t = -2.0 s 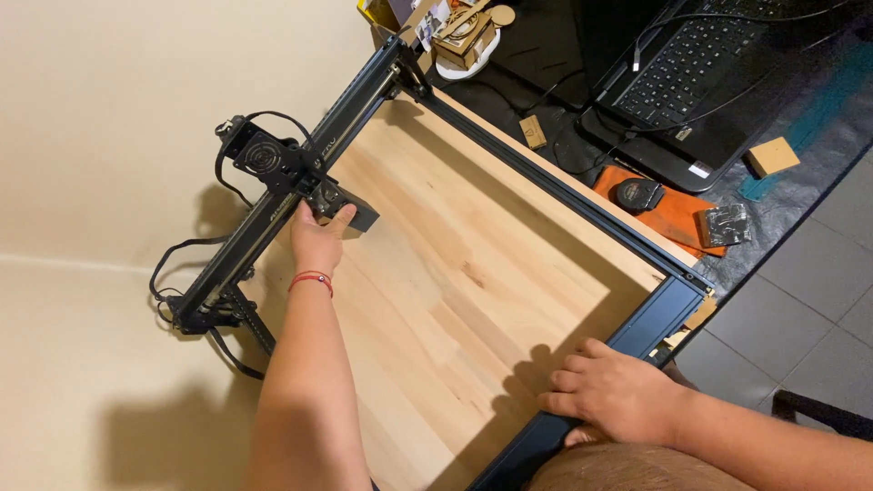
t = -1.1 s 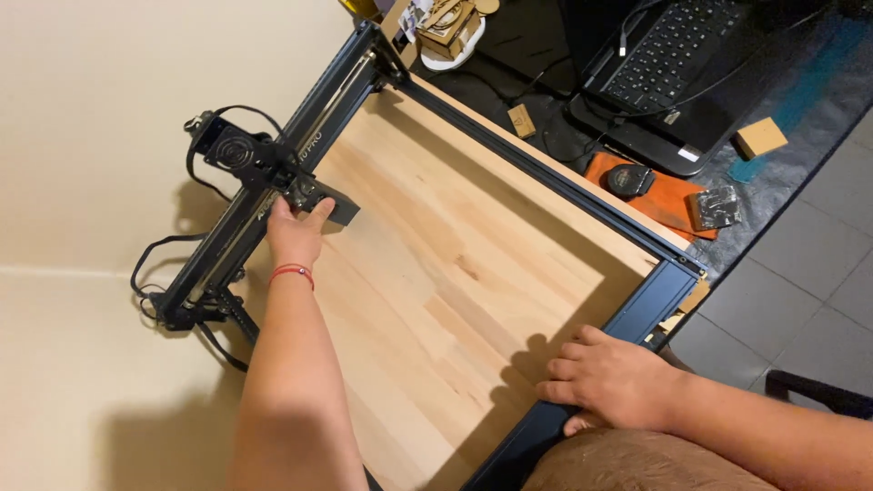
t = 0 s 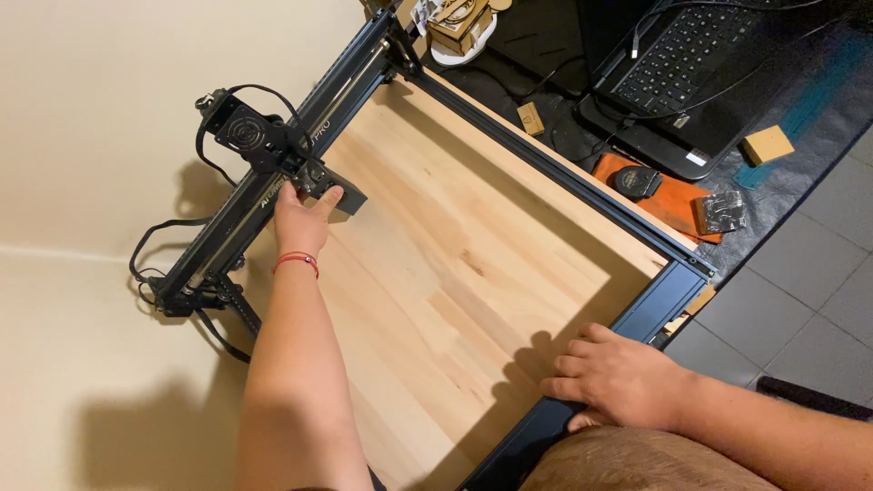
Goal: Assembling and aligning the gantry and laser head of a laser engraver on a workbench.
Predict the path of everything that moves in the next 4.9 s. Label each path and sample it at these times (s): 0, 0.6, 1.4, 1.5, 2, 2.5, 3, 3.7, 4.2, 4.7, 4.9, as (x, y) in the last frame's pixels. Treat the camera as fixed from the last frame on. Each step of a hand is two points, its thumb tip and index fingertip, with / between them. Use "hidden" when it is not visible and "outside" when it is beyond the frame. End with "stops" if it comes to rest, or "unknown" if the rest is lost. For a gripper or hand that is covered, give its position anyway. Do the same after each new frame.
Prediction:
black laser head carriage on gantry: (297, 164) (297, 165) (314, 182) (316, 184) (330, 199) (348, 218) (365, 236) (404, 276) (428, 303) (438, 324) (445, 335)
left hand: (341, 187)/(291, 180) (339, 187)/(295, 180) (357, 207)/(318, 196) (361, 209)/(324, 200) (382, 226)/(342, 215) (401, 245)/(359, 233) (421, 263)/(378, 253) (466, 312)/(413, 295) (492, 335)/(435, 318) (501, 352)/(441, 336) (509, 363)/(451, 346)

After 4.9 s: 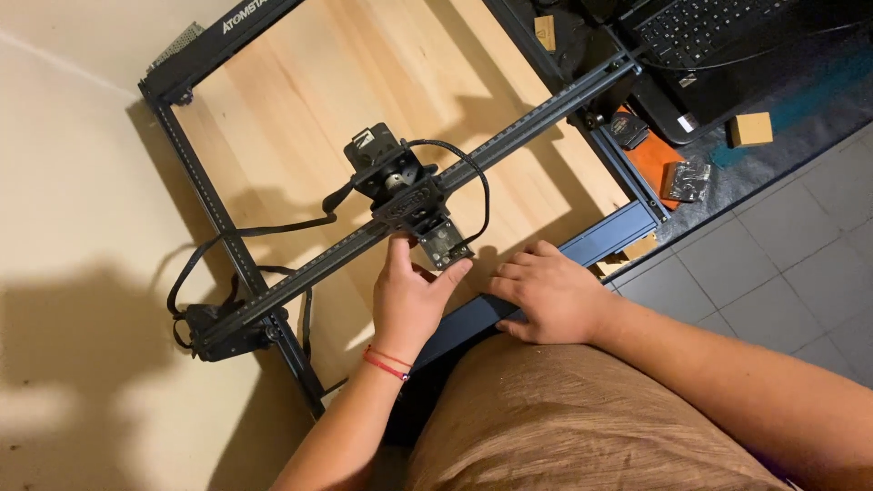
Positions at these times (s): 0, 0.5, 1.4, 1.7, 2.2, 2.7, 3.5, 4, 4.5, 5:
black laser head carriage on gantry: (416, 209) (417, 214) (417, 214) (417, 214) (417, 214) (417, 214) (382, 253) (293, 308) (277, 319) (292, 307)
blue laser engraver frame: (409, 180) (409, 180) (389, 170) (384, 171) (383, 171) (378, 170) (350, 195) stops
left hand: (469, 255)/(415, 231) (327, 353)/(327, 345) (313, 366)/(304, 357) (312, 367)/(308, 356) (312, 367)/(304, 346) (306, 361)/(294, 359) (308, 359)/(304, 363) (295, 364)/(274, 366) (304, 374)/(276, 345) (316, 358)/(278, 316)
right hand: (500, 329)/(499, 294) (616, 220)/(600, 210) (626, 188)/(634, 206) (623, 187)/(629, 206) (620, 193)/(622, 204) (617, 188)/(623, 207) (464, 321)/(434, 284) (392, 362)/(353, 332) (404, 361)/(375, 332) (446, 364)/(422, 322)

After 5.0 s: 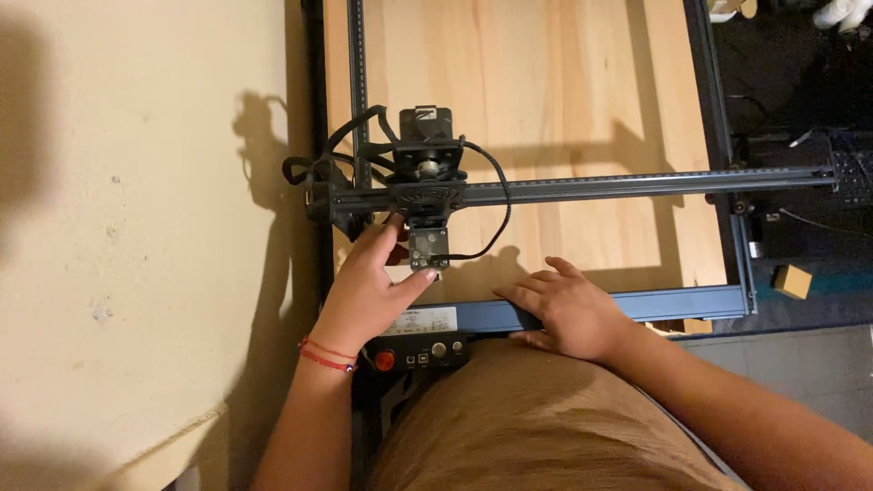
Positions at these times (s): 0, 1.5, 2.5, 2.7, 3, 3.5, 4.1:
black laser head carriage on gantry: (428, 211) (438, 232) stops
left hand: (434, 271)/(402, 213) (379, 275)/(362, 273) stops
right hand: (512, 339)/(502, 291) (750, 276)/(755, 269) (740, 264)/(736, 287) (740, 263)/(735, 286) (740, 263)/(738, 286) (740, 261)/(734, 280) (739, 261)/(734, 266)

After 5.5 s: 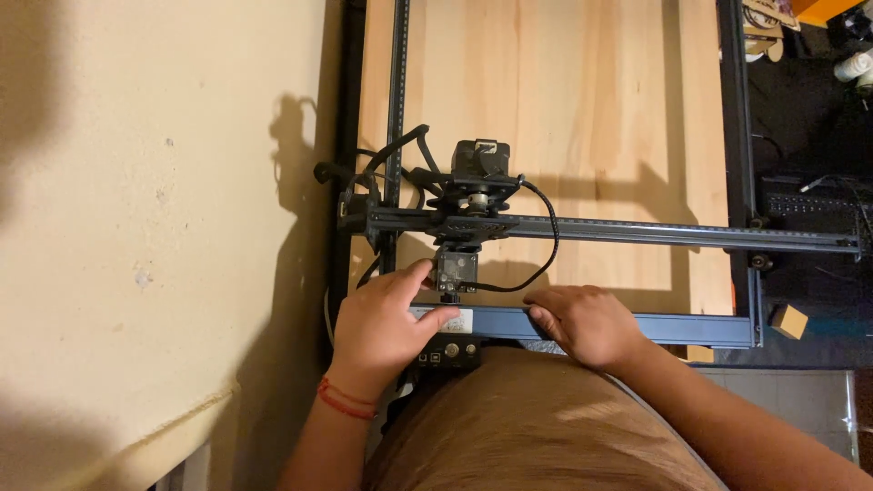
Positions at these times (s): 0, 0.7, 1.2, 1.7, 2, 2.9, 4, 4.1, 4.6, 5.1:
black laser head carriage on gantry: (467, 232) (466, 230) (462, 211) (467, 174) (465, 145) (465, 68) outside outside outside outside
left hand: (451, 309)/(426, 264) (458, 302)/(424, 264) (463, 288)/(426, 251) (463, 252)/(435, 218) (464, 225)/(435, 217) (465, 150)/(433, 148) (467, 68)/(440, 70) (468, 63)/(440, 66) (467, 42)/(442, 47) (469, 30)/(440, 40)
right hand: (534, 309)/(534, 311) (534, 310)/(533, 312) (533, 321)/(531, 322) (534, 324)/(533, 326) (533, 321)/(550, 335) stops

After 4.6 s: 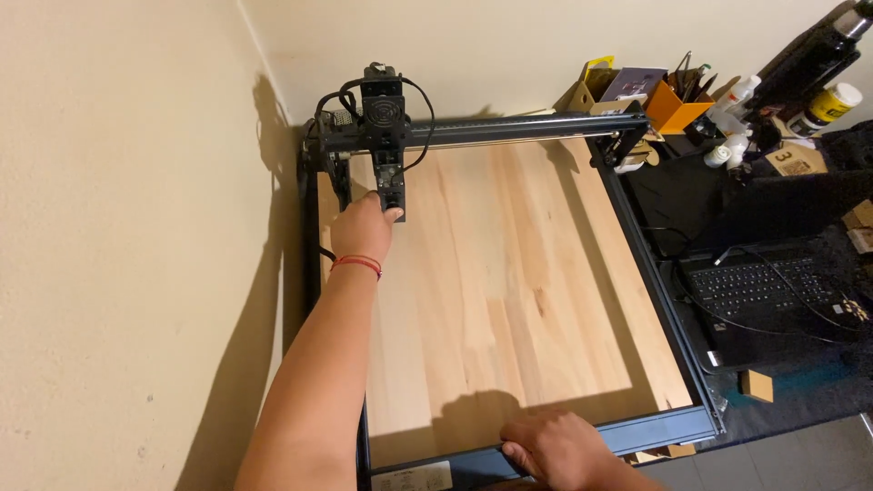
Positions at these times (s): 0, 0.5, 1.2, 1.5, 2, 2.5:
black laser head carriage on gantry: (386, 149) (385, 140) (384, 140) (383, 137) (383, 137) (392, 176)
left hand: (397, 210)/(379, 217) (398, 200)/(377, 210) (398, 196)/(377, 198) (394, 198)/(375, 200) (410, 172)/(369, 153) (418, 211)/(376, 190)

